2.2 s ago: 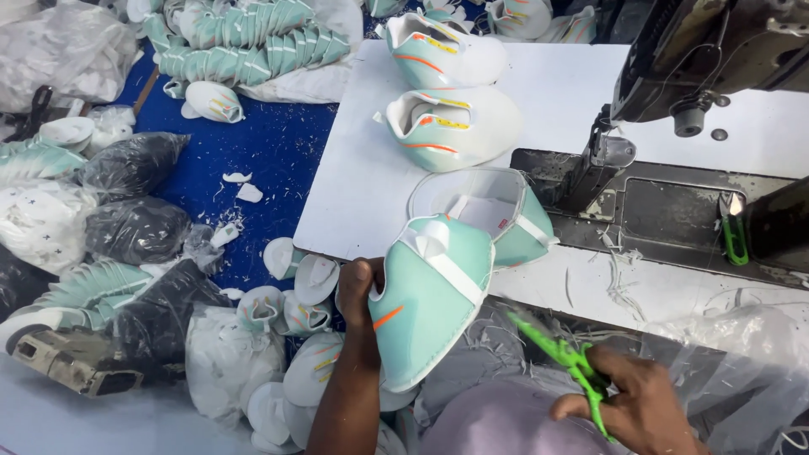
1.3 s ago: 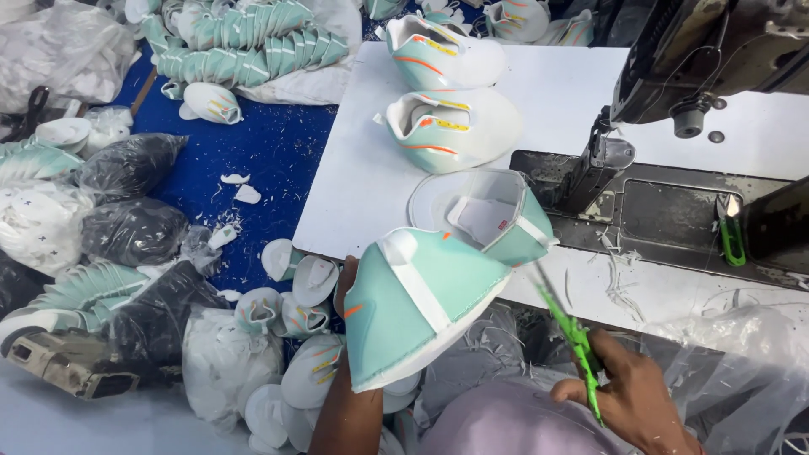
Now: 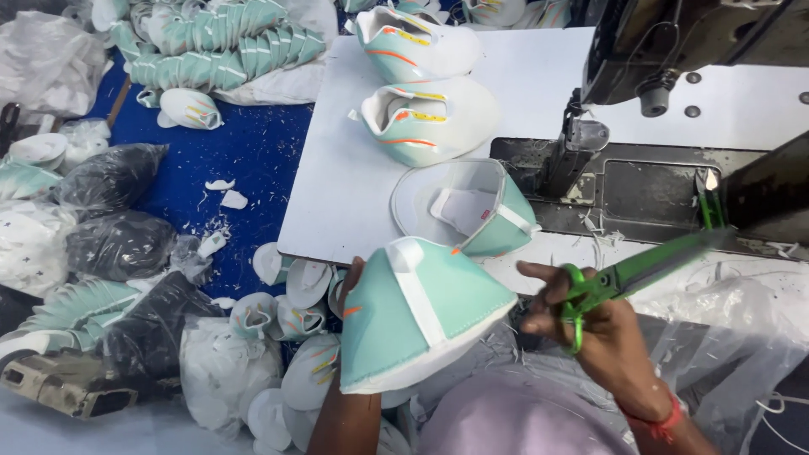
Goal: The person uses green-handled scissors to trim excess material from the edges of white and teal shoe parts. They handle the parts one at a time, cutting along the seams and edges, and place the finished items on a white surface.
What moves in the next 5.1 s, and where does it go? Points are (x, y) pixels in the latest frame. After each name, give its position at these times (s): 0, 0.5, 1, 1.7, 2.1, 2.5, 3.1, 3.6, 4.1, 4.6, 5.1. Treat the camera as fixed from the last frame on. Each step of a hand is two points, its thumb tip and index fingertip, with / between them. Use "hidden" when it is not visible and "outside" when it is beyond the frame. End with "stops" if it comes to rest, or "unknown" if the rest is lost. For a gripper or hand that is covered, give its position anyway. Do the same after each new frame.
green-handled scissors: (609, 283) (648, 265) (611, 279) (629, 260) (535, 305) (532, 287) (533, 289) (532, 302) (529, 303) (523, 304) (525, 320)
white and teal shoe upper: (417, 312) (386, 305) (482, 289) (479, 206) (436, 187) (434, 195) (442, 207) (444, 200) (454, 204) (456, 217) (457, 224)
left hand: (356, 264)/(393, 265) (367, 265)/(404, 262) (414, 252)/(453, 242) (430, 255)/(429, 225) (404, 251)/(401, 235) (404, 260)/(401, 247) (412, 262)/(411, 242) (426, 255)/(404, 237) (432, 253)/(408, 230) (432, 256)/(412, 231) (422, 258)/(415, 236)
right hand: (531, 326)/(540, 307) (586, 284)/(599, 283) (524, 335)/(522, 314) (571, 291)/(578, 287) (524, 350)/(563, 335) (520, 333)/(568, 330) (523, 329)/(571, 325) (524, 344)/(574, 335) (523, 336)/(579, 338) (531, 340)/(567, 334) (521, 355)/(564, 351)

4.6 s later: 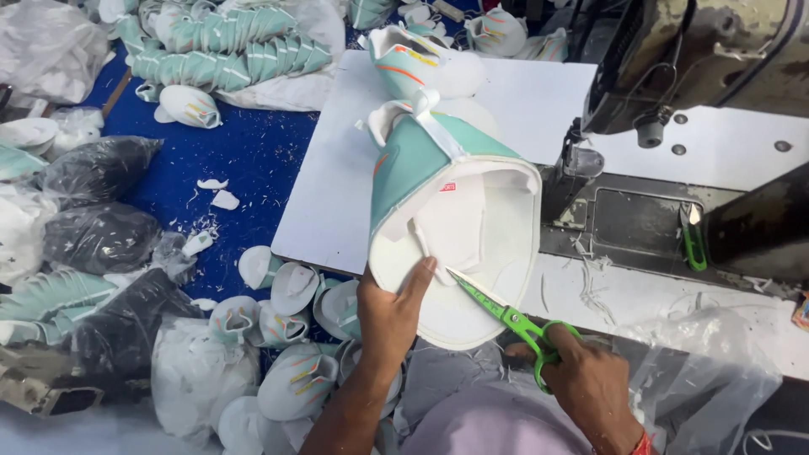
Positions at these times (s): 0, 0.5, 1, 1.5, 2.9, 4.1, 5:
green-handled scissors: (511, 317) (511, 333) (550, 382) (568, 324) (720, 309) (711, 332) (640, 330)
white and teal shoe upper: (455, 227) (456, 233) (447, 277) (422, 241) (537, 287) (557, 283) (502, 296)
left hand: (431, 262)/(412, 237) (421, 263)/(415, 243) (388, 316)/(384, 298) (377, 283)/(367, 254) (363, 310)/(385, 299) (388, 320)/(403, 324) (426, 339)/(462, 276)
right hand: (517, 352)/(551, 349) (506, 367)/(547, 366) (530, 395)/(530, 378) (546, 374)/(547, 359) (605, 316)/(613, 305) (611, 322)/(621, 307) (554, 331)/(567, 333)

